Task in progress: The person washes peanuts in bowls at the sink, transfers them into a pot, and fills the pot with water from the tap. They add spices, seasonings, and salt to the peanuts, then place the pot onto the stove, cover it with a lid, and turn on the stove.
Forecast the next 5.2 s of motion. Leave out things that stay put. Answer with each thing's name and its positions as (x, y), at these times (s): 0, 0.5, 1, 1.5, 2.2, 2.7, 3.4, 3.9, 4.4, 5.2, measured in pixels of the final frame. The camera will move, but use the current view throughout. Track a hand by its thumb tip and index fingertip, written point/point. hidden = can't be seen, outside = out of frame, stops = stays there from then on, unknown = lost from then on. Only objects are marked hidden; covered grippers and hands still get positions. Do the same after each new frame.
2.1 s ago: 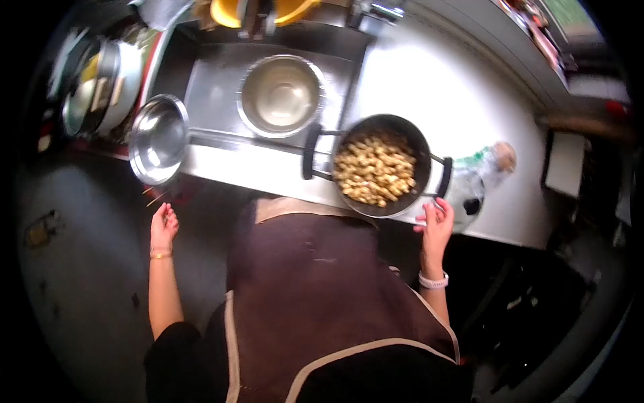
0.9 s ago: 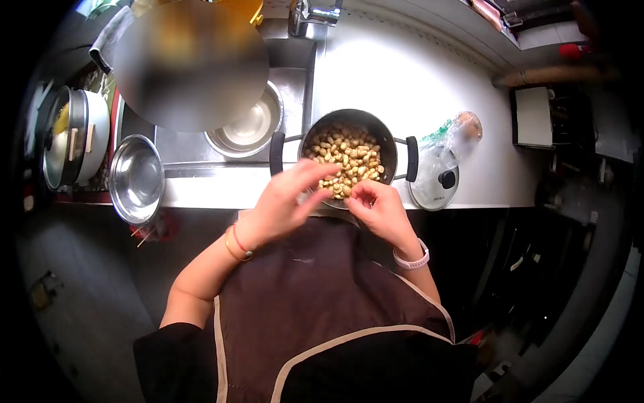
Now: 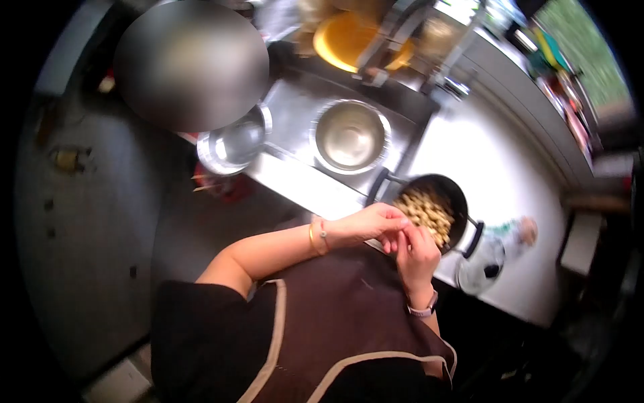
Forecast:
black two-handled pot of peanuts: (431, 213) (431, 213) (428, 212) (437, 204) (440, 195) stops
curved chrome faucet spout: (394, 35) (394, 35) (409, 21) (475, 104) stops
chrome faucet lever: (456, 87) (456, 87) (456, 87) (469, 86) (470, 104) stops
glass jar of bay leaves: hidden hidden hidden hidden hidden hidden hidden hidden (550, 372) (475, 345)
left hand: (406, 221)/(410, 226) (196, 167)/(194, 163) (379, 37)/(396, 41) (477, 108)/(477, 96) (354, 158)/(366, 145) (383, 239)/(388, 229) (447, 326)/(445, 319) (550, 349)/(561, 345) (536, 384)/(563, 363) (468, 355)/(486, 332)
right hand: (403, 234)/(403, 227) (484, 259)/(487, 256) (429, 251)/(428, 241) (428, 245)/(429, 236) (402, 316)/(408, 311) unknown

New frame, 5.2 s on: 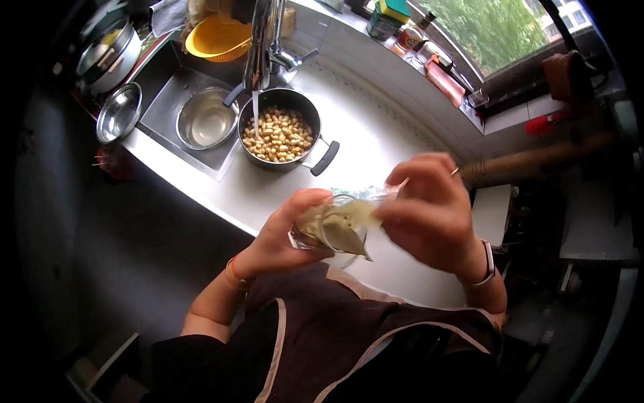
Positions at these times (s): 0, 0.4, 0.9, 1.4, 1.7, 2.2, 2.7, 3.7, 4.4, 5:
glass jar of bay leaves: (328, 228) (275, 211) (270, 209) (293, 216) (272, 206) (245, 201) (253, 202) stops
round wooden lid of the bay leaf jar: hidden hidden hidden hidden hidden hidden hidden hidden (214, 296) (219, 280)
pale dried bay leaf: (360, 213) (302, 135) stops
dried bay leaf: hidden (291, 181) (291, 181) (291, 181) (291, 181) (283, 184) (265, 194) (245, 198) hidden hidden
dried bay leaf: hidden (340, 217) (343, 222) (261, 236) (261, 236) (261, 236) (261, 234) hidden hidden (201, 240)
left hand: (329, 254)/(327, 196) (286, 237)/(271, 189) (279, 228)/(267, 187) (297, 232)/(293, 198) (281, 225)/(271, 191) (253, 213)/(238, 186) (251, 236)/(245, 229) (218, 238)/(215, 237) (211, 304)/(219, 299) (216, 282)/(219, 277)
right hand: (390, 216)/(384, 211) (320, 119)/(324, 105) (347, 223)/(354, 218) (333, 225)/(338, 225) (317, 230)/(321, 224) (289, 193)/(290, 184) (269, 191)/(270, 194) (255, 203)/(257, 194) (213, 297)/(206, 282) (207, 248)/(209, 245)

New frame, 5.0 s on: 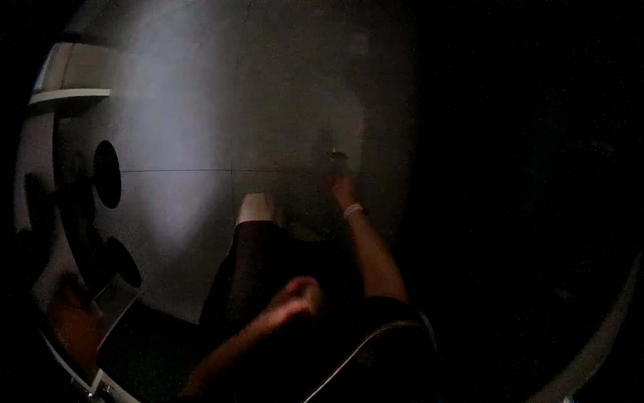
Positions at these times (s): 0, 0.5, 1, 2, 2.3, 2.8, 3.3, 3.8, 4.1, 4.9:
round wooden lid of the bay leaf jar: (313, 297) (327, 306) (358, 368) hidden hidden hidden hidden hidden hidden hidden
dried bay leaf: (337, 155) (337, 155) (330, 143) hidden hidden hidden hidden hidden hidden hidden
left hand: (308, 301)/(312, 281) (322, 315)/(325, 291) (299, 290)/(306, 272) unknown
right hand: (330, 175)/(335, 172) (353, 178)/(355, 177) (330, 149)/(335, 151) unknown

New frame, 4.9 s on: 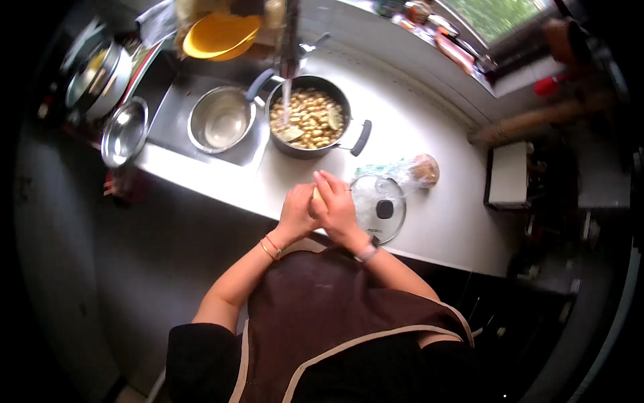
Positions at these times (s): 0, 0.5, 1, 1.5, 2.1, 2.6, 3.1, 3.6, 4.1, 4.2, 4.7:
glass jar of bay leaves: (314, 207) (524, 201) hidden hidden hidden hidden hidden hidden hidden hidden hidden
round wooden lid of the bay leaf jar: (318, 193) (537, 190) hidden hidden hidden hidden hidden hidden hidden hidden hidden
glass jar of brown spice: hidden hidden hidden hidden (603, 185) (416, 207) (312, 172) (338, 143) (360, 129) (364, 127) (354, 127)
round wooden lid of the brown spice jar: hidden hidden hidden hidden (611, 181) (437, 157) hidden hidden hidden hidden hidden
left hand: (329, 210)/(324, 188) (502, 232)/(527, 189) (458, 192)/(464, 165) (427, 179)/(423, 161) (534, 203)/(542, 168) (429, 222)/(408, 192) (331, 181)/(295, 155) (341, 152)/(316, 122) (357, 145)/(360, 113) (361, 143)/(365, 112) (354, 147)/(351, 108)
right hand: (318, 199)/(325, 171) (533, 214)/(545, 184) unknown

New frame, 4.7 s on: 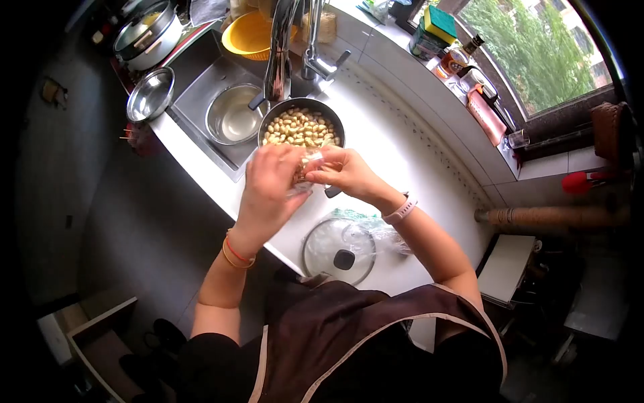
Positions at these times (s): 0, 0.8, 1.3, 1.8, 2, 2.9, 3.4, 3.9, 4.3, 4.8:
glass jar of brown spice: (305, 171) (278, 184) (311, 203) (307, 211) (304, 210) (371, 257) (552, 321) hidden hidden hidden
round wooden lid of the brown spice jar: hidden hidden hidden hidden hidden (398, 261) (564, 313) hidden hidden hidden
left hand: (303, 191)/(304, 150) (288, 203)/(261, 165) (321, 224)/(313, 189) (314, 226)/(309, 188) (312, 225)/(306, 186) (382, 273)/(393, 228) (527, 335)/(565, 300) (499, 310)/(516, 291) (426, 265)/(427, 250) (302, 224)/(298, 214)
right hand: (309, 175)/(306, 172) (294, 176)/(290, 165) (315, 205)/(310, 194) (320, 214)/(309, 203) (321, 215)/(310, 207) (372, 274)/(387, 234) (548, 331)/(578, 300) unknown

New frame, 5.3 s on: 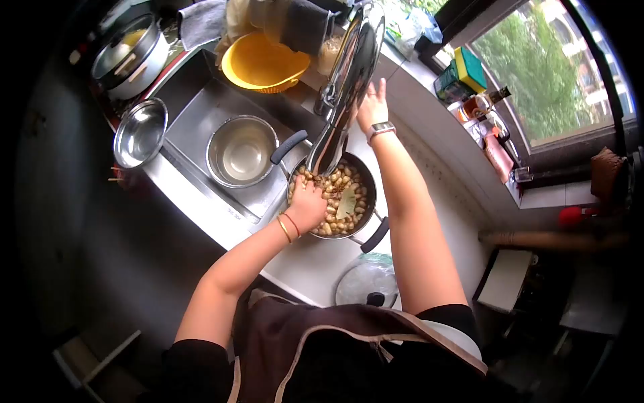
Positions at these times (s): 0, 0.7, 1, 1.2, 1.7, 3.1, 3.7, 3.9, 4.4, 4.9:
left hand: (321, 215)/(317, 205) (335, 207)/(344, 200) (335, 227)/(352, 193) (321, 226)/(329, 197) (331, 215)/(340, 192) (348, 221)/(333, 184) (344, 219)/(352, 202) (342, 217)/(348, 204) (318, 222)/(331, 211) (245, 167)/(239, 159)
right hand: (358, 106)/(357, 97) (416, 203)/(426, 185) (421, 218)/(426, 204) (401, 190)/(403, 179) (355, 103)/(357, 101) (368, 139)/(376, 127) (362, 115)/(368, 113) (368, 122)/(377, 118) (366, 121)/(368, 117) (369, 124)/(370, 120)

